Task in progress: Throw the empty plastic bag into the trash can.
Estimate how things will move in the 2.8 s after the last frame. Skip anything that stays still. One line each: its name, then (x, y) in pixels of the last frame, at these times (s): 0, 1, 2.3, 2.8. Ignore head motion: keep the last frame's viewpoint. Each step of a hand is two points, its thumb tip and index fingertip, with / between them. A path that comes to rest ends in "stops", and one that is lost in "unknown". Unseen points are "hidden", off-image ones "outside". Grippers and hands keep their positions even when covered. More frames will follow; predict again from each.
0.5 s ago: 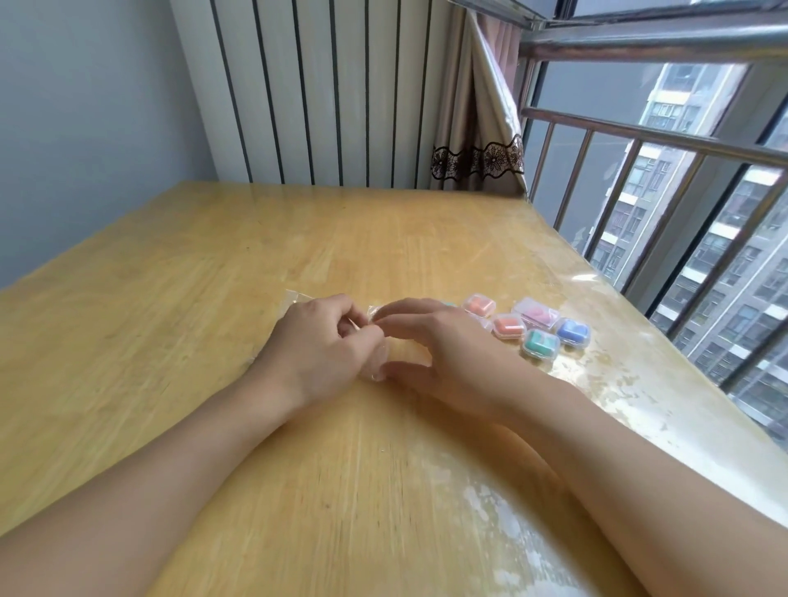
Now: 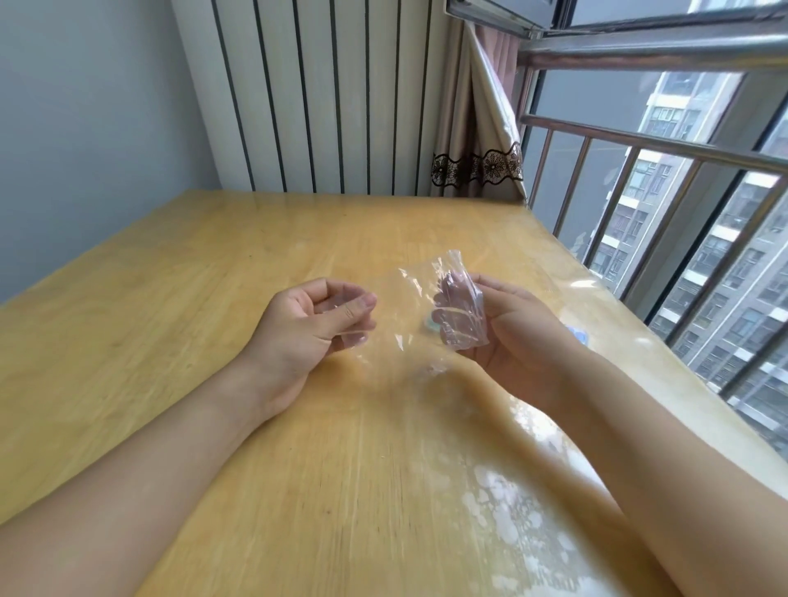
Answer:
clear empty plastic bag: (412, 308) (448, 293) outside outside
left hand: (380, 305)/(371, 300) (325, 272)/(355, 298) outside outside
right hand: (448, 289)/(437, 289) (502, 277)/(510, 303) outside outside

